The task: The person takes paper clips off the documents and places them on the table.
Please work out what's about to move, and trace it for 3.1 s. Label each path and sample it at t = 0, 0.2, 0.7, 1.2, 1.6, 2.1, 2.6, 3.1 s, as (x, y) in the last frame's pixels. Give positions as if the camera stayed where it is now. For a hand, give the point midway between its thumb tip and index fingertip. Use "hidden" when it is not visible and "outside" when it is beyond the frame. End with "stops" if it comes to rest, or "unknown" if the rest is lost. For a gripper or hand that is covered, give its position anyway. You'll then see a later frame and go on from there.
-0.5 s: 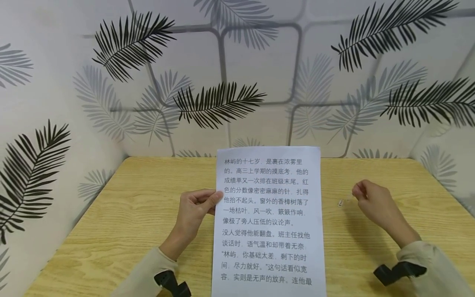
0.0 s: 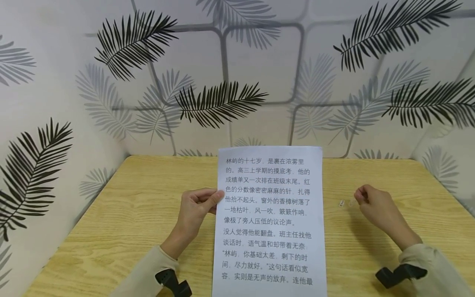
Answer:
white printed document sheets: (270, 221) (270, 221) (270, 222) (270, 221) (271, 221) (275, 228) (276, 234) (276, 235)
left hand: (227, 190) (227, 190) (227, 191) (226, 190) (227, 190) (234, 200) (236, 202) (237, 205)
right hand: (348, 193) (349, 195) (350, 199) (331, 195) (307, 206) (306, 215) (304, 218) (302, 216)

